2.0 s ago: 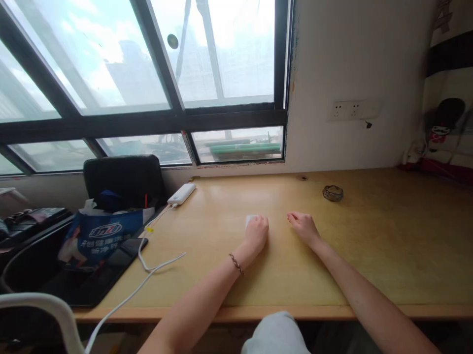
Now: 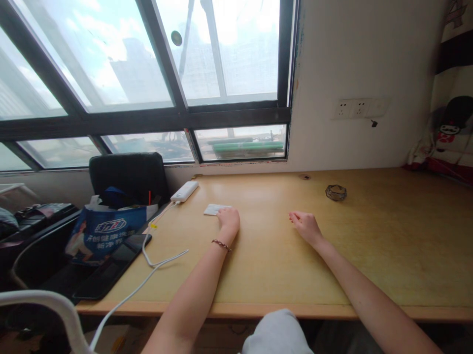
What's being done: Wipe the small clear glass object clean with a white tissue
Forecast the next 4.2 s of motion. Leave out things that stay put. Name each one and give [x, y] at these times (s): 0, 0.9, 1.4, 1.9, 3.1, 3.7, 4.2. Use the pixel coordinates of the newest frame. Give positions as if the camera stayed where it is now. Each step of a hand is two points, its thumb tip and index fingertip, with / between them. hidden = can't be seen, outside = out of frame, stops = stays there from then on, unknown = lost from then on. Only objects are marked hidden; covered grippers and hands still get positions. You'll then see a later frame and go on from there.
small clear glass dish: [336, 193] [336, 193] [336, 193] [336, 193] [317, 182] [221, 189] [221, 194]
left hand: [233, 212]/[231, 213] [243, 209]/[233, 215] [273, 205]/[272, 205] [338, 193]/[339, 192] [318, 190]/[319, 188] [222, 197]/[224, 193] [220, 202]/[223, 197]
right hand: [292, 214]/[290, 222] [290, 216]/[290, 225] [289, 212]/[285, 220] [313, 204]/[306, 201] [308, 203]/[298, 204] [303, 204]/[294, 208] [305, 205]/[296, 209]

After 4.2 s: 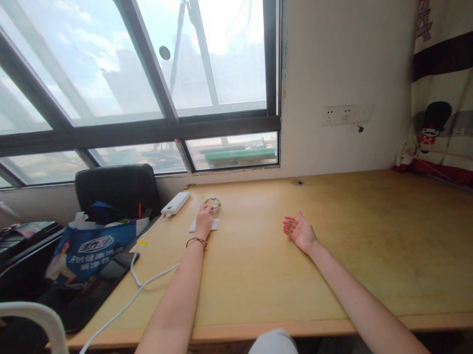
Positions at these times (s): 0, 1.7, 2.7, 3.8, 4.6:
right hand: [298, 213]/[289, 218] [298, 212]/[289, 218] [282, 223]/[282, 240] [277, 228]/[274, 224] [278, 228]/[275, 222]

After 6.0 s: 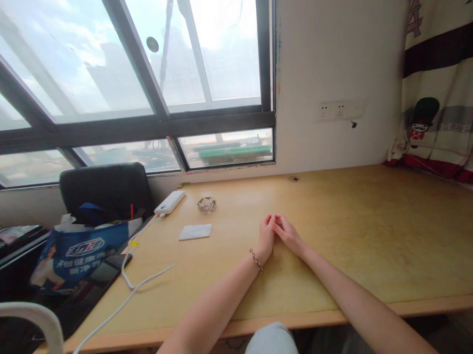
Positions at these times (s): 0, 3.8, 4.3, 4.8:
left hand: [277, 218]/[280, 220] [273, 215]/[281, 222] [251, 209]/[259, 213] [237, 215]/[229, 214]

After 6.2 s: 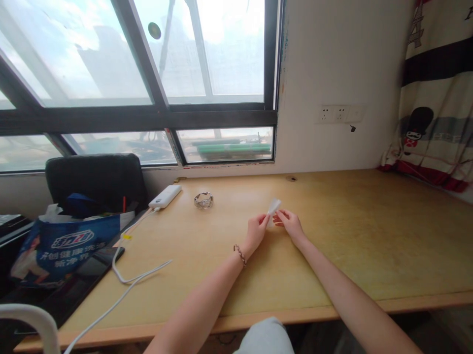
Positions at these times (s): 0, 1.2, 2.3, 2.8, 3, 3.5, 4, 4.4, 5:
white tissue: [273, 208] [273, 218] [279, 219] [278, 217] [277, 217] [285, 214] [279, 213] [277, 220] [281, 220]
small clear glass dish: [203, 200] [203, 200] [203, 200] [211, 198] [244, 197] [277, 210] [265, 209] [265, 209] [274, 215]
left hand: [271, 216]/[275, 220] [271, 218]/[270, 219] [212, 204]/[204, 199] [217, 206]/[212, 203] [248, 209]/[245, 204] [274, 220]/[265, 206] [263, 214]/[261, 214] [270, 217]/[262, 214] [276, 222]/[269, 220]

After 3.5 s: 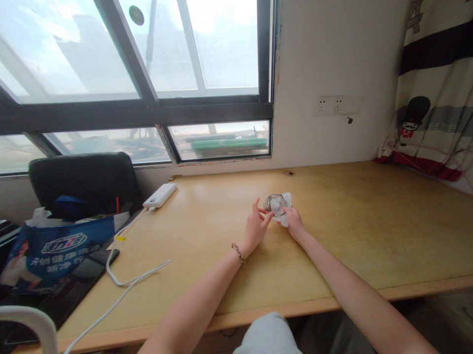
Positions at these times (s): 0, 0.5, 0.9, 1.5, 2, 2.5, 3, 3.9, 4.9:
white tissue: [283, 208] [277, 208] [275, 215] [280, 215] [277, 220] [273, 227] stops
small clear glass dish: [275, 206] [262, 205] [263, 204] [272, 211] [273, 212] [271, 214] [272, 211] stops
left hand: [272, 215]/[263, 201] [261, 210]/[259, 210] [268, 213]/[260, 210] [274, 218]/[267, 215] [273, 219]/[270, 216] [268, 211]/[272, 213] [266, 209]/[275, 215] [272, 213]/[278, 215] [273, 213]/[278, 211]
right hand: [281, 207]/[277, 206] [281, 203]/[273, 204] [273, 210]/[275, 205] [283, 208]/[279, 210] [280, 210]/[278, 212] [274, 212]/[274, 220] [277, 211]/[278, 218] [272, 214]/[272, 222] [275, 210]/[275, 220]

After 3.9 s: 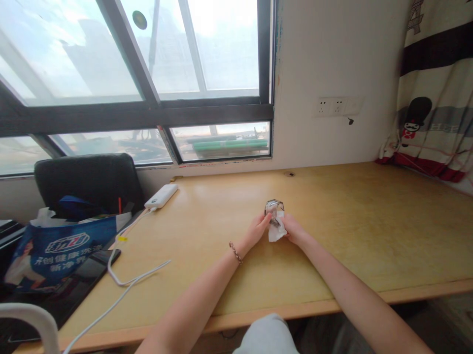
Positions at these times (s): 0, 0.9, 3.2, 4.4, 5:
left hand: [272, 214]/[278, 216] [273, 214]/[278, 212] [262, 208]/[275, 215] [255, 207]/[271, 221] [266, 209]/[275, 212]

